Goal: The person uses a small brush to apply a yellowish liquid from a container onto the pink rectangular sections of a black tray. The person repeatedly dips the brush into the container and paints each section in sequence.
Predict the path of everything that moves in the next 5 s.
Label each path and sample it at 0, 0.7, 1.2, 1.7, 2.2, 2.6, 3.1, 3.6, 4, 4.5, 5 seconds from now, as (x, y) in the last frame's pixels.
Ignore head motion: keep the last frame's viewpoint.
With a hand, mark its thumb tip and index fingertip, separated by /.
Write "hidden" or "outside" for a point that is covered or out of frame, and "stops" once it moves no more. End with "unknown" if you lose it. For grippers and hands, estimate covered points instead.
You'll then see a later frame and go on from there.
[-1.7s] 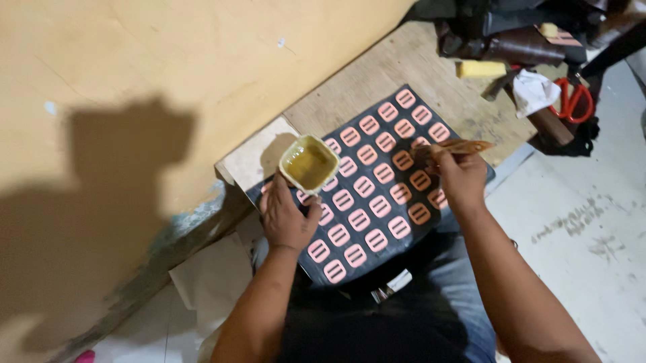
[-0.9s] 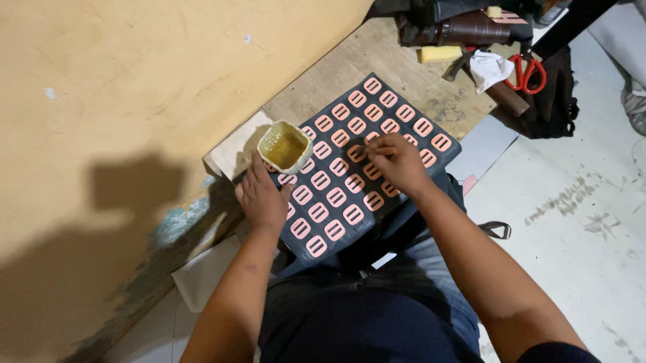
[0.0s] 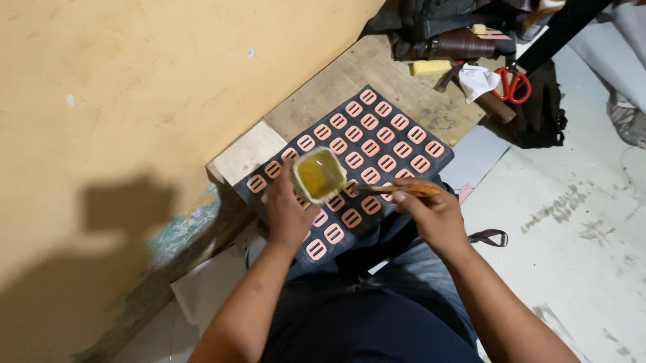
small square container of yellowish liquid: (319, 174) (325, 194) (290, 184) stops
small brush with orange handle: (394, 189) (396, 196) (401, 191) (387, 179) (397, 175) (365, 199) (398, 213) (392, 192) (391, 178) (372, 185) (309, 185)
left hand: (323, 200)/(286, 157) (333, 221)/(290, 185) (306, 208)/(260, 180) (307, 209)/(257, 179) (308, 208)/(256, 181) (308, 208)/(256, 182) (308, 212)/(257, 186) (307, 211)/(256, 185) (308, 209)/(257, 183) (305, 211)/(257, 183) (306, 209)/(262, 178)
right hand: (400, 198)/(396, 188) (405, 192)/(392, 192) (390, 194)/(390, 194) (377, 185)/(388, 181) (386, 187)/(396, 183) (357, 211)/(365, 204) (389, 220)/(388, 211) (380, 202)/(388, 195) (379, 191)/(387, 186) (367, 199)/(370, 194) (306, 191)/(304, 183)

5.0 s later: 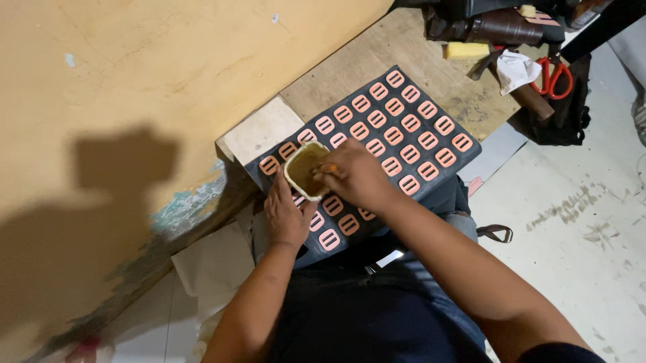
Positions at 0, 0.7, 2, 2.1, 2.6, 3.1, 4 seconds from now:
small brush with orange handle: (325, 171) (405, 158) (376, 140) (367, 154) (399, 165) (376, 186) (399, 148)
right hand: (321, 178)/(320, 168) (390, 163)/(396, 159) (364, 152)/(374, 149) (358, 164)/(366, 160) (387, 175)/(391, 170) (372, 190)/(369, 180) (382, 157)/(393, 157)

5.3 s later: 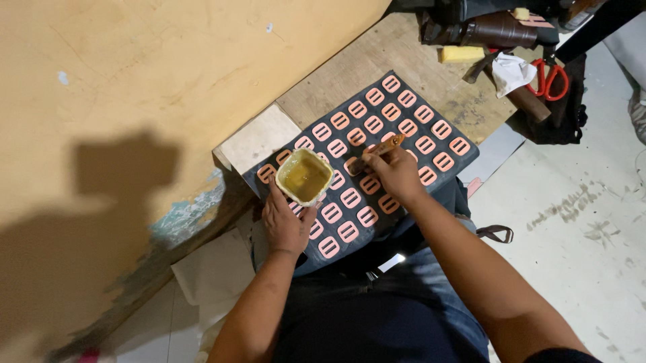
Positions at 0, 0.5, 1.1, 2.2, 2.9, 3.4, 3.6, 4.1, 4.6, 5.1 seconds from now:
small brush with orange handle: (376, 152) (359, 147) (377, 142) (320, 172) (372, 141) (349, 136) (351, 154) (374, 147) (383, 147) (387, 143)
left hand: (315, 205)/(269, 174) (316, 203)/(269, 173) (316, 205)/(270, 174) (318, 201)/(279, 168) (322, 197)/(275, 166) (310, 209)/(266, 181) (309, 209)/(265, 181) (311, 211)/(266, 182) (311, 211)/(263, 185) (310, 214)/(260, 186)
right hand: (366, 151)/(367, 151) (349, 151)/(356, 148) (362, 145)/(368, 145) (312, 183)/(313, 168) (358, 150)/(370, 145) (335, 147)/(347, 144) (342, 165)/(353, 160) (361, 156)/(370, 155) (372, 148)/(377, 152) (375, 146)/(377, 148)

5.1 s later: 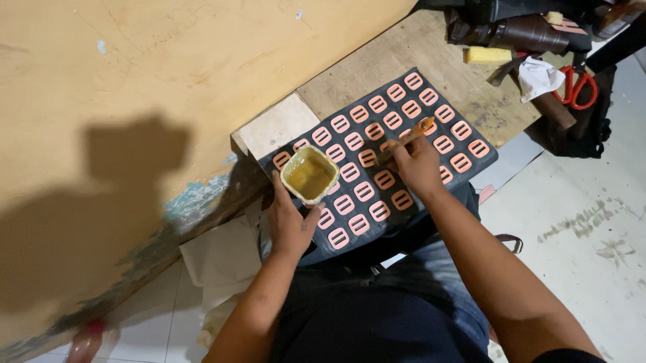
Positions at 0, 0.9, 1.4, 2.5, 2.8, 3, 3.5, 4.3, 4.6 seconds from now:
small brush with orange handle: (404, 140) (411, 151) (411, 150) (410, 153) (412, 150) (403, 138) (386, 128) (350, 132) (356, 134)
left hand: (322, 205)/(274, 173) (367, 174)/(356, 157) (369, 174)/(354, 156) (365, 171)/(366, 164) (366, 175)/(366, 169) (363, 182)/(363, 168) (363, 189)/(363, 168) (365, 190)/(359, 185) (363, 202)/(362, 198)
right hand: (392, 142)/(393, 145) (400, 148)/(396, 149) (398, 147)/(396, 148) (397, 153)/(394, 155) (398, 149)/(396, 149) (390, 140)/(392, 143) (373, 140)/(380, 136) (348, 151)/(358, 145) (351, 153)/(361, 151)

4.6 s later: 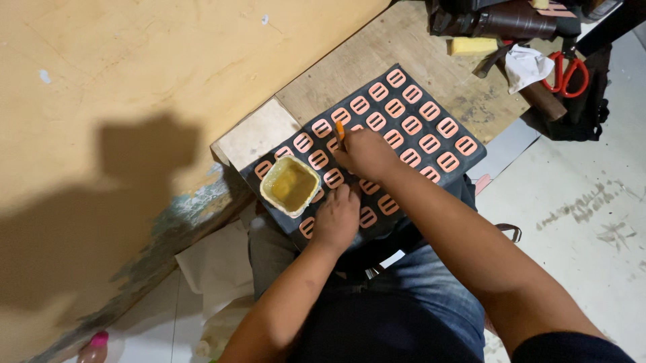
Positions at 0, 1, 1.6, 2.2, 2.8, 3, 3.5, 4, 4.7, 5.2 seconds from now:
small square container of yellowish liquid: (290, 186) (290, 186) (290, 186) (290, 186) (290, 186) (294, 183) (294, 163) stops
small brush with orange handle: (340, 136) (376, 154) (374, 141) (385, 137) (299, 174) (308, 155) (374, 117) (356, 113) (337, 110) (347, 114)
left hand: (352, 205)/(351, 201) (351, 211)/(347, 197) (352, 211)/(347, 195) (352, 210)/(348, 195) (315, 215)/(274, 204) (316, 207)/(266, 174) (314, 182)/(264, 152) (312, 187)/(265, 152) (312, 190)/(272, 153) (314, 189)/(271, 153)
right hand: (336, 156)/(347, 153) (361, 159)/(362, 164) (358, 148)/(366, 154) (370, 130)/(366, 142) (298, 184)/(296, 172) (299, 171)/(300, 160) (358, 122)/(363, 119) (340, 121)/(348, 120) (325, 124)/(335, 123) (336, 129)/(345, 127)

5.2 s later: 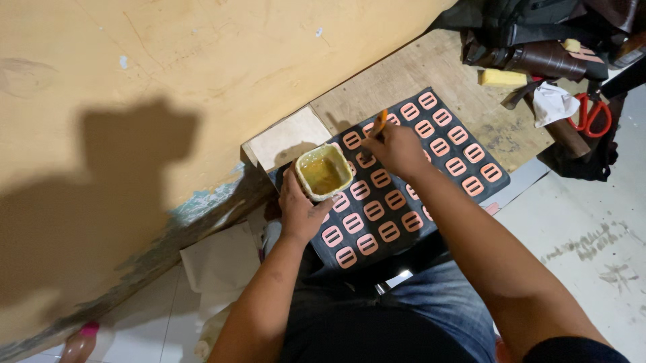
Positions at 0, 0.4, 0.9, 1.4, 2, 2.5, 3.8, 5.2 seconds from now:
small brush with orange handle: (376, 129) (371, 123) (379, 128) (384, 130) (394, 147) (375, 146) (377, 127) (367, 98)
right hand: (364, 142)/(372, 141) (362, 138)/(374, 135) (362, 137)/(373, 140) (367, 137)/(378, 143) (374, 154)/(385, 157) (360, 149)/(369, 148) (365, 128)/(368, 130) (355, 108)/(366, 108)

